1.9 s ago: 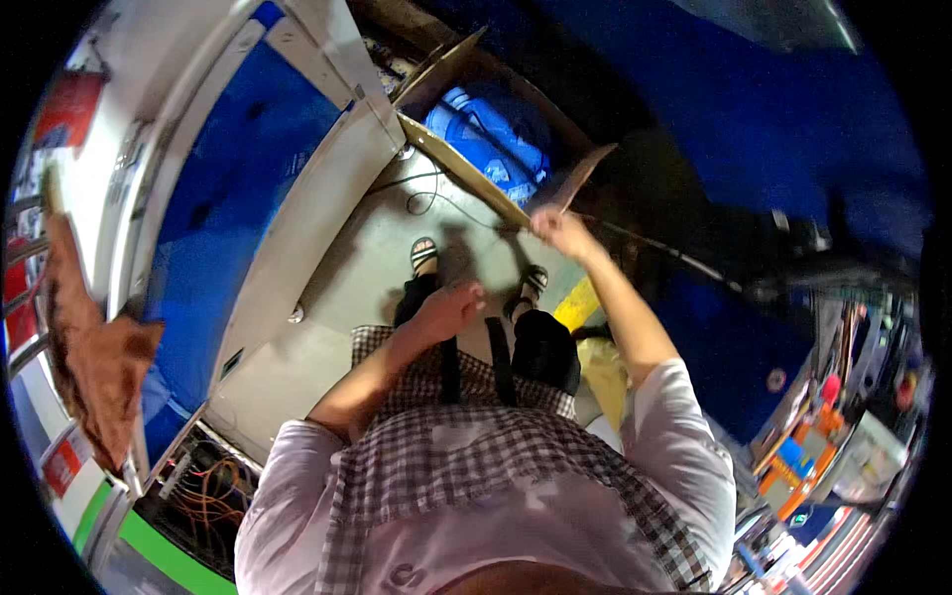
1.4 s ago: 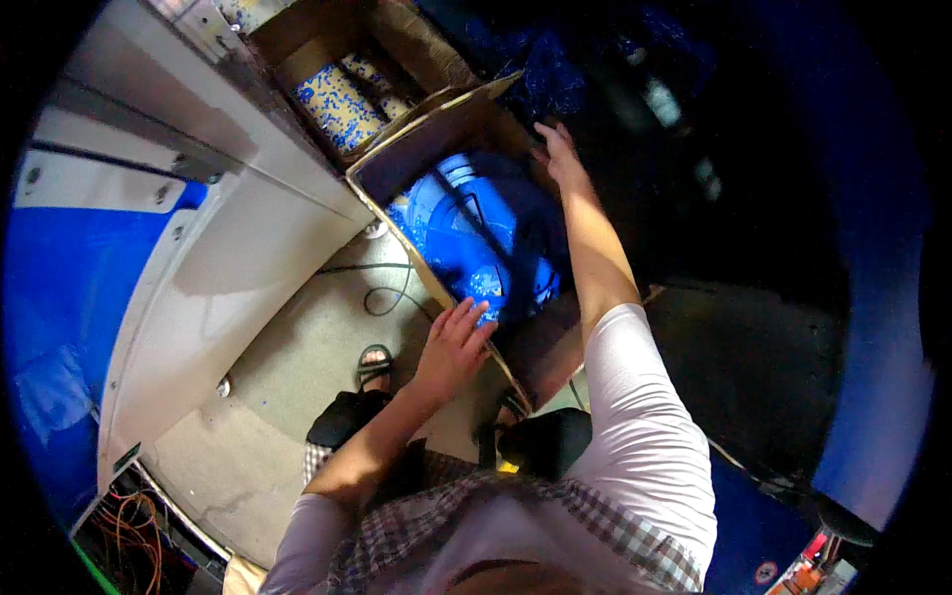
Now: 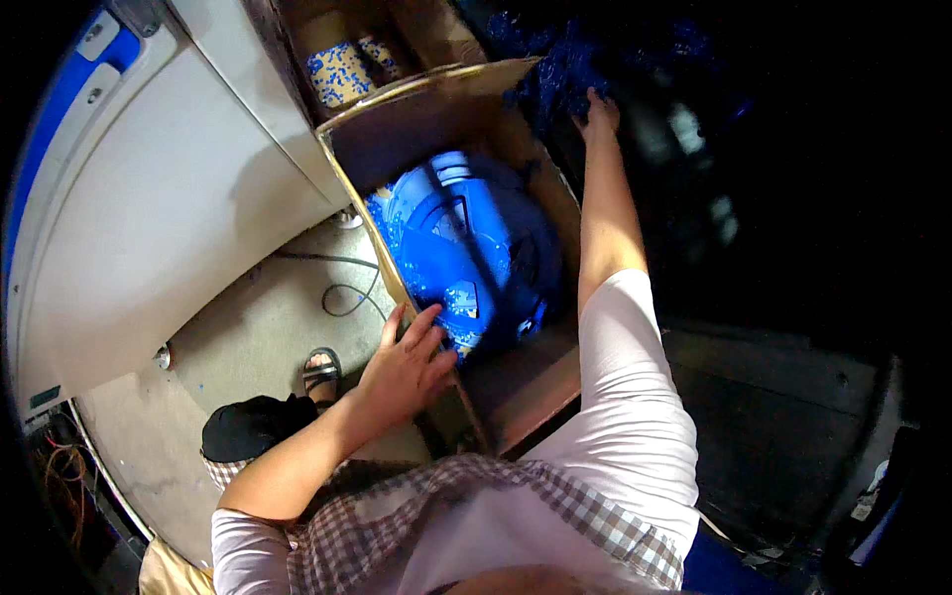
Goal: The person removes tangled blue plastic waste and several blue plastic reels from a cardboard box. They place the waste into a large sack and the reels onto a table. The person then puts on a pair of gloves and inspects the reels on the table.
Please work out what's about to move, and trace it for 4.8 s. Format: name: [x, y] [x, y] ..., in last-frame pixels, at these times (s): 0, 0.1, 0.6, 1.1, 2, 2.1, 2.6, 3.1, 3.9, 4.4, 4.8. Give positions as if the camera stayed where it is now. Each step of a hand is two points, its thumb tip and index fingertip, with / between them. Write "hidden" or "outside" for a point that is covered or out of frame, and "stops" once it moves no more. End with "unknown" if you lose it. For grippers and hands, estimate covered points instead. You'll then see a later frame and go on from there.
tangled blue plastic waste: [573, 67] [579, 70] [650, 136] [636, 148] outside outside hidden hidden hidden hidden hidden
left hand: [449, 380]/[448, 355] [450, 378]/[449, 354] [444, 378]/[448, 352] [444, 404]/[447, 365] outside outside unknown
right hand: [588, 85]/[600, 93] [602, 88]/[617, 94] [705, 164]/[700, 166] [692, 225]/[686, 211] outside outside/[710, 554] outside outside unknown

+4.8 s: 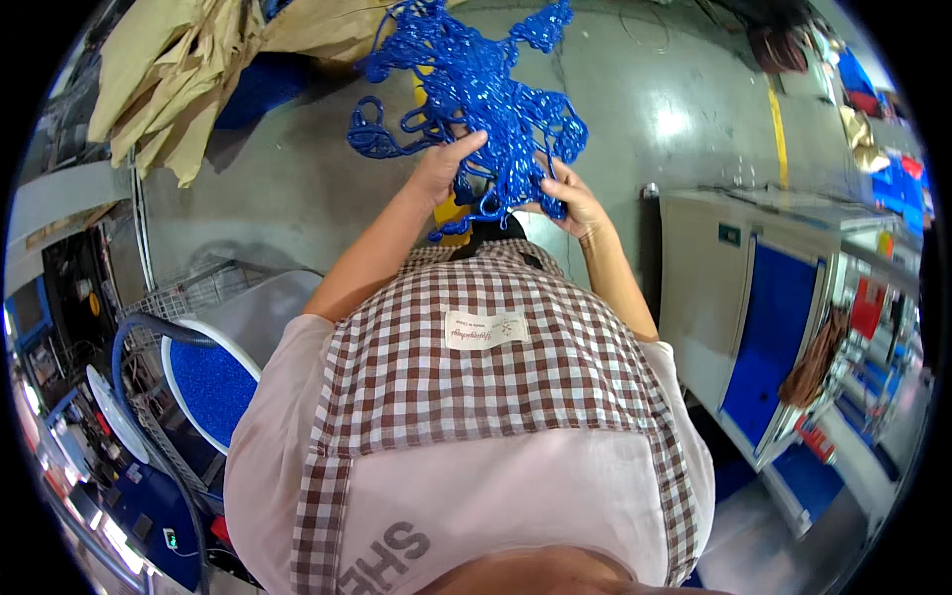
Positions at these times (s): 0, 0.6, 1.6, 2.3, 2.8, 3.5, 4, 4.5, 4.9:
tangled blue plastic waste: [479, 101] outside outside outside outside outside outside outside outside
left hand: [484, 137]/[494, 131] outside [328, 33]/[317, 28] [341, 25]/[341, 24] [344, 23]/[344, 21] [338, 20]/[337, 19] [309, 55]/[310, 53] [293, 60]/[295, 60] [291, 63]/[289, 60]
right hand: [542, 179]/[524, 152] outside unknown

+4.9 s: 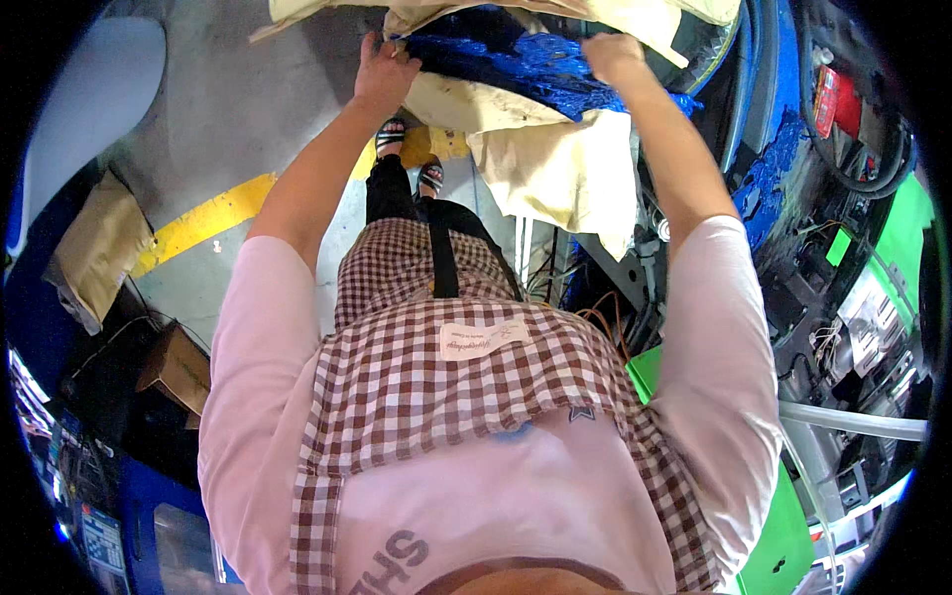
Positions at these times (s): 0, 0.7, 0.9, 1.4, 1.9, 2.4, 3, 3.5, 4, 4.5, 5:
tangled blue plastic waste: [543, 71] [590, 64] stops
blue plastic reel: hidden hidden hidden hidden [147, 312] [147, 312] [147, 312] [147, 312] [158, 311] [149, 331] [139, 347]
left hand: [403, 72]/[411, 64] [323, 271]/[323, 268] [320, 248]/[319, 246] [178, 260]/[179, 225] [239, 311]/[243, 303] [203, 295]/[206, 290] [162, 282]/[169, 288] [156, 291]/[159, 294] [161, 296]/[163, 298] [157, 298]/[159, 299] [160, 289]/[162, 290]
right hand: [603, 61]/[587, 44] [560, 37]/[559, 25] [451, 84]/[444, 58] [195, 204]/[180, 187] [202, 83]/[203, 76] [98, 293]/[96, 281] [132, 291]/[123, 285] [139, 292]/[135, 285] [144, 286]/[137, 278] [141, 314]/[141, 303] [131, 324]/[130, 320]

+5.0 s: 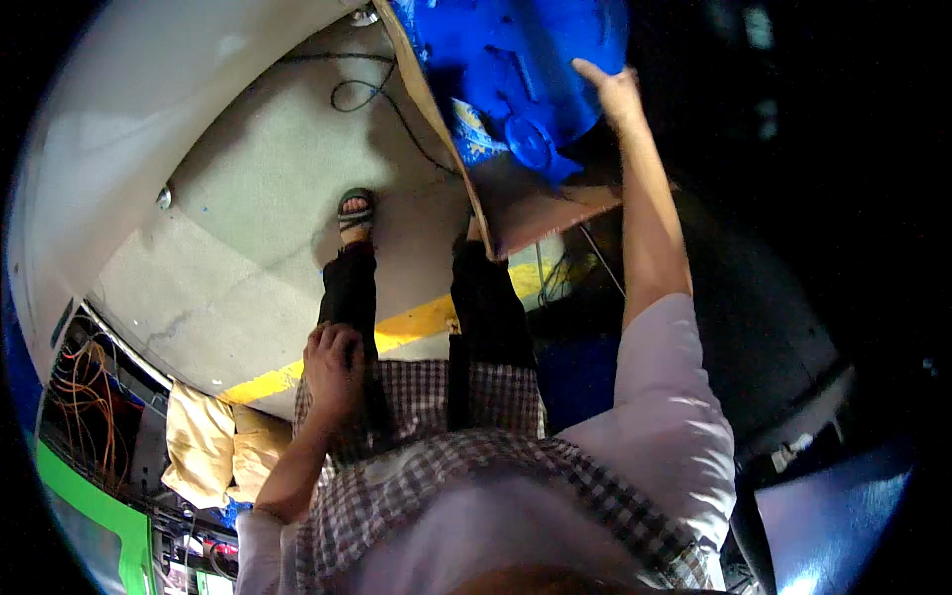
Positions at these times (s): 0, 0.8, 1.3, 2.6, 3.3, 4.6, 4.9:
blue plastic reel: [521, 52] [640, 336] [603, 540] [559, 498] [516, 469] hidden hidden
left hand: [356, 345]/[353, 334] [339, 336]/[336, 323] [415, 364]/[409, 360] [466, 429]/[458, 422] [480, 448]/[476, 442] [430, 411]/[427, 398] [361, 376]/[362, 360]
right hand: [575, 62]/[584, 55] [630, 330]/[633, 298] [572, 528]/[578, 498] [563, 509]/[576, 499] [510, 450]/[519, 432] [534, 440]/[546, 420] [553, 260]/[572, 230]

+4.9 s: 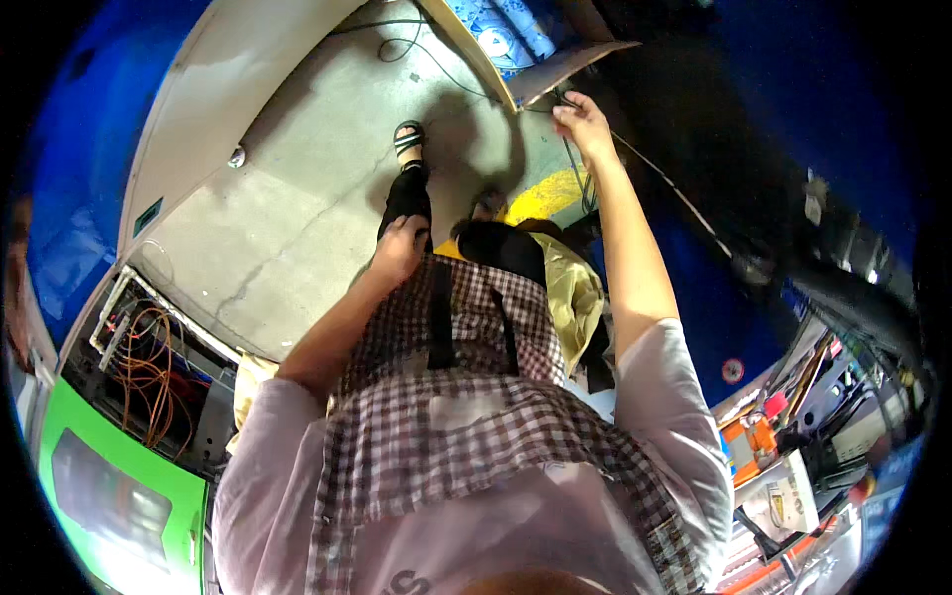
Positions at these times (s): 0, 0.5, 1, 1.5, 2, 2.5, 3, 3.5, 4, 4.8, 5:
blue plastic reel: [506, 27] [506, 27] outside outside [479, 1] outside outside outside [475, 1] [479, 20] [490, 12]
left hand: [424, 235]/[425, 222] [432, 227]/[428, 213] [428, 211]/[427, 203] [427, 213]/[426, 204] [429, 212]/[428, 204] [430, 213]/[429, 203] [436, 211]/[435, 204] [432, 201]/[430, 192] stops
right hand: [553, 110]/[565, 96] [518, 60]/[538, 85] [531, 49]/[529, 54] [530, 53]/[533, 49] [500, 49]/[491, 60] [482, 47]/[476, 64] outside outside outside [541, 13]/[560, 15] [543, 5]/[561, 10]

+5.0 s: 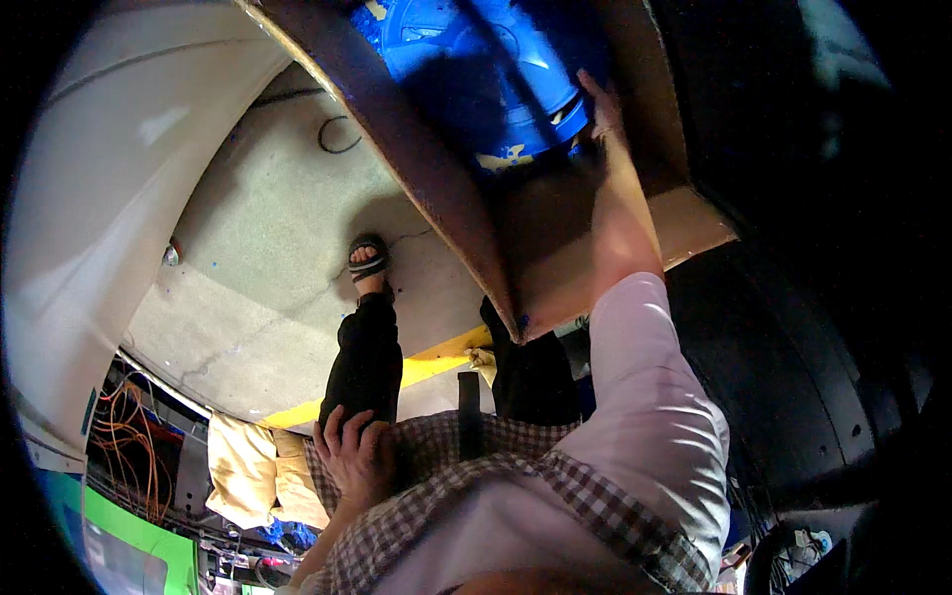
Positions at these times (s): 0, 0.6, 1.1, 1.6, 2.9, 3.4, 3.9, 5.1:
blue plastic reel: [491, 67] [476, 57] [470, 46] [499, 62] [566, 438] [600, 542] [567, 466] hidden
left hand: [385, 438]/[380, 427] [385, 433]/[381, 426] [387, 435]/[385, 427] [388, 436]/[386, 425] [319, 420]/[320, 409] [400, 463]/[397, 453] [345, 452]/[344, 443] [350, 443]/[337, 421]
right hand: [577, 72]/[599, 73] [549, 55]/[566, 52] [531, 40]/[532, 14] [589, 61]/[585, 50] [587, 524]/[594, 491] [598, 573]/[610, 563] [581, 492]/[600, 479] [522, 302]/[541, 260]

